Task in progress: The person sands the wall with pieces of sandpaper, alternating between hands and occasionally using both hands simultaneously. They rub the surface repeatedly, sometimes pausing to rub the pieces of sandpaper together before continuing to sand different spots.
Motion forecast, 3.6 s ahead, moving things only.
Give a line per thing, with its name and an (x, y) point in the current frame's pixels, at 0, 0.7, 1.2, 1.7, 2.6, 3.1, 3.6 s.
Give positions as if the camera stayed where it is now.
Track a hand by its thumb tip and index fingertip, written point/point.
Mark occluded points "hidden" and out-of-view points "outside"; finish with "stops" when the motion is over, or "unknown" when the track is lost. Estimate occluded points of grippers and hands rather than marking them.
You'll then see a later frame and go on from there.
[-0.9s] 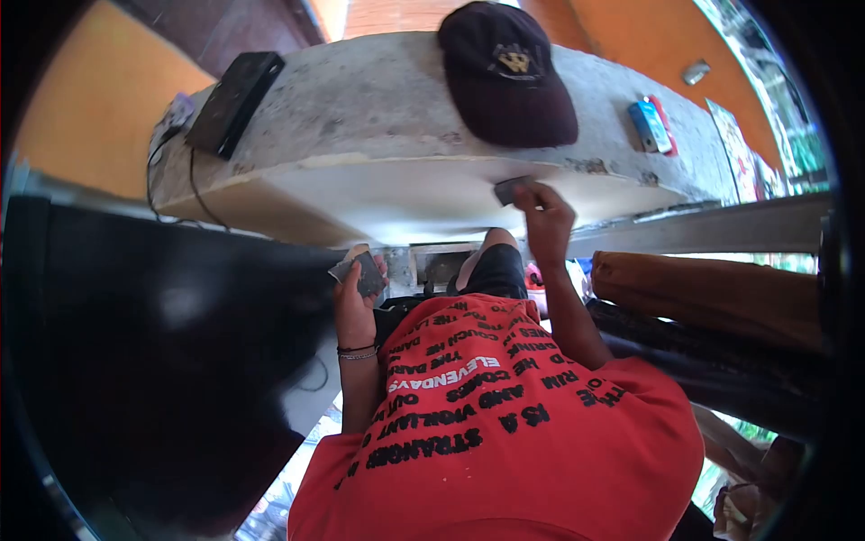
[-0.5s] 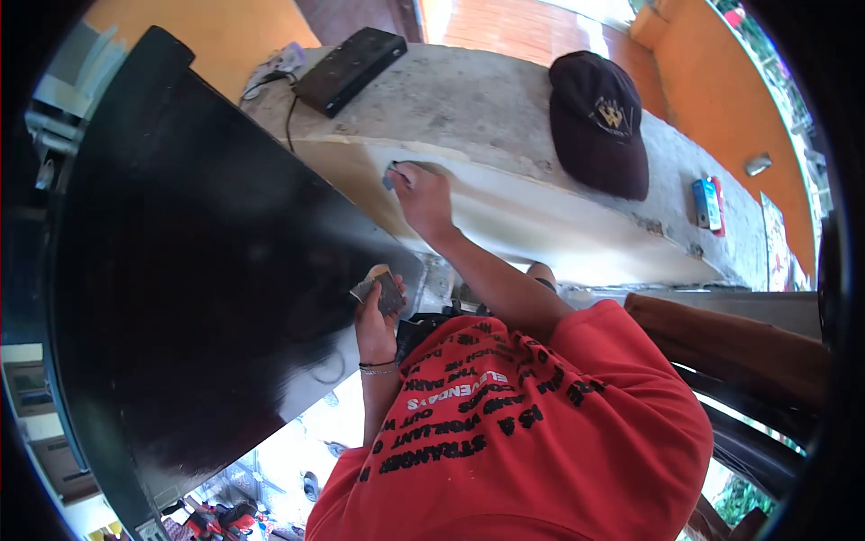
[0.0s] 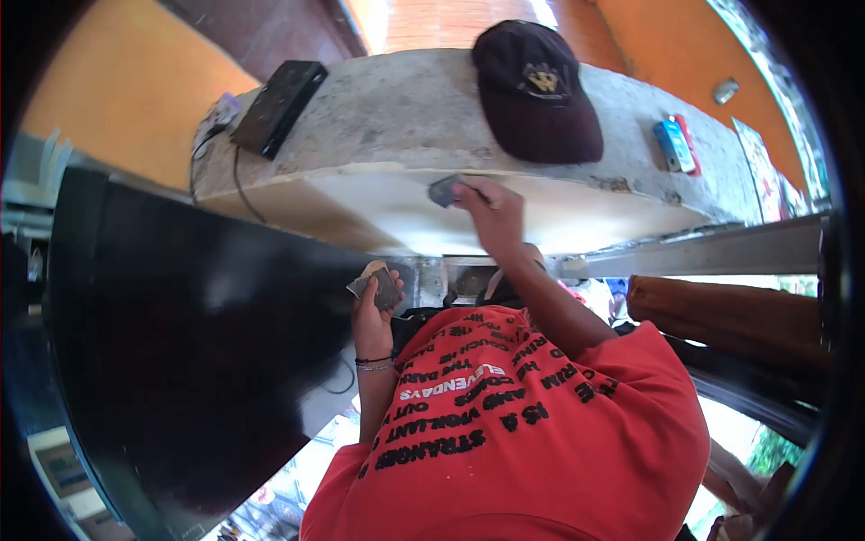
small gray sandpaper piece: (445, 191) (704, 227) (639, 208) (478, 185) (523, 221) (544, 238) (587, 260)
gray and tan folded sandpaper: (377, 285) (425, 239) (390, 276) (373, 289) (416, 265) (516, 243) (460, 237)
left hand: (372, 281)/(380, 270) (422, 231)/(429, 223) (385, 271)/(394, 262) (367, 284)/(374, 273) (411, 254)/(420, 248) (528, 239)/(528, 243) (462, 228)/(463, 224)
right hand: (459, 189)/(458, 184) (718, 235)/(717, 234) (653, 204)/(656, 203) (476, 192)/(480, 186) (563, 261)/(563, 260) (543, 253)/(535, 251) (569, 267)/(575, 271)

